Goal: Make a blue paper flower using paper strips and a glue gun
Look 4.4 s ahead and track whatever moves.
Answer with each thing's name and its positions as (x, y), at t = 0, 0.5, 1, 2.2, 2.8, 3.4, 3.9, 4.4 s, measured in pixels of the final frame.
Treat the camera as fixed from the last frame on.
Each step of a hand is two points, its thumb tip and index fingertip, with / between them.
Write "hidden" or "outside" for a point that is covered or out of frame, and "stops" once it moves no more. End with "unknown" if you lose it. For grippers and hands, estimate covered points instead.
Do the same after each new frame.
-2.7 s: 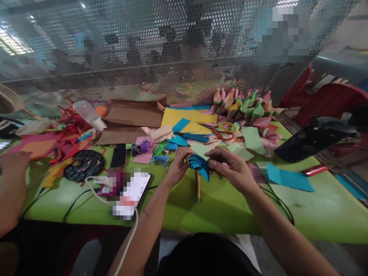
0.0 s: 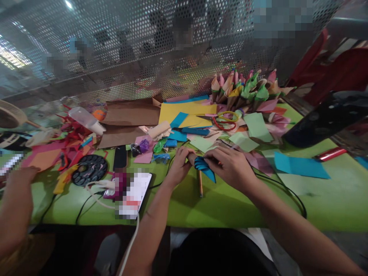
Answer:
blue paper flower: (204, 167) (200, 167) (197, 163) (198, 165) (204, 165) stops
pink glue gun: hidden hidden hidden hidden (231, 161) (232, 158) (245, 151) (235, 151)
right hand: (206, 158)/(204, 161) (204, 163)/(196, 162) (201, 166)/(194, 162) (201, 163)/(195, 161) (227, 149)/(224, 148) (239, 164)/(235, 157) (240, 154)/(242, 153) (228, 160)/(227, 160)

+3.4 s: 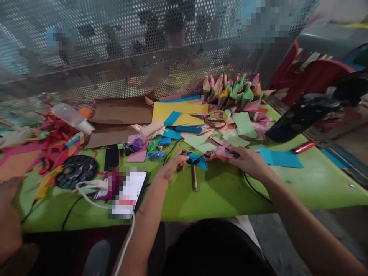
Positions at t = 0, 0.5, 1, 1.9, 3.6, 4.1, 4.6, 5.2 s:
pink glue gun: (223, 154) (234, 145) (226, 146) (221, 152) (224, 148) (221, 149) (217, 153) hidden
right hand: (229, 159)/(226, 153) (230, 149)/(232, 148) (220, 154)/(219, 154) (215, 161)/(222, 162) (219, 159)/(221, 155) (224, 149)/(230, 153) (201, 156)/(198, 154) (202, 158)/(197, 159)

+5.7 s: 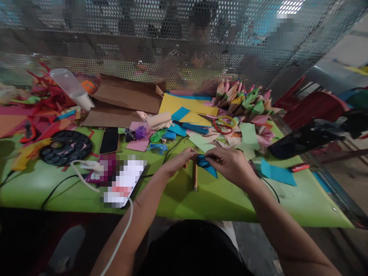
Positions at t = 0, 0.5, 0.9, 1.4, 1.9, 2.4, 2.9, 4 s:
left hand: (197, 153)/(194, 158) (199, 154)/(195, 158) (200, 153)/(196, 157) (201, 152)/(197, 158) (201, 153)/(197, 158) (202, 154)/(195, 158) (202, 155)/(194, 158) (204, 163)/(204, 152)
right hand: (208, 157)/(204, 160) (208, 156)/(205, 160) (209, 155)/(208, 159) (211, 154)/(209, 159) (211, 155)/(209, 159) (209, 154)/(208, 158) (208, 154)/(207, 156) (209, 152)/(206, 152)

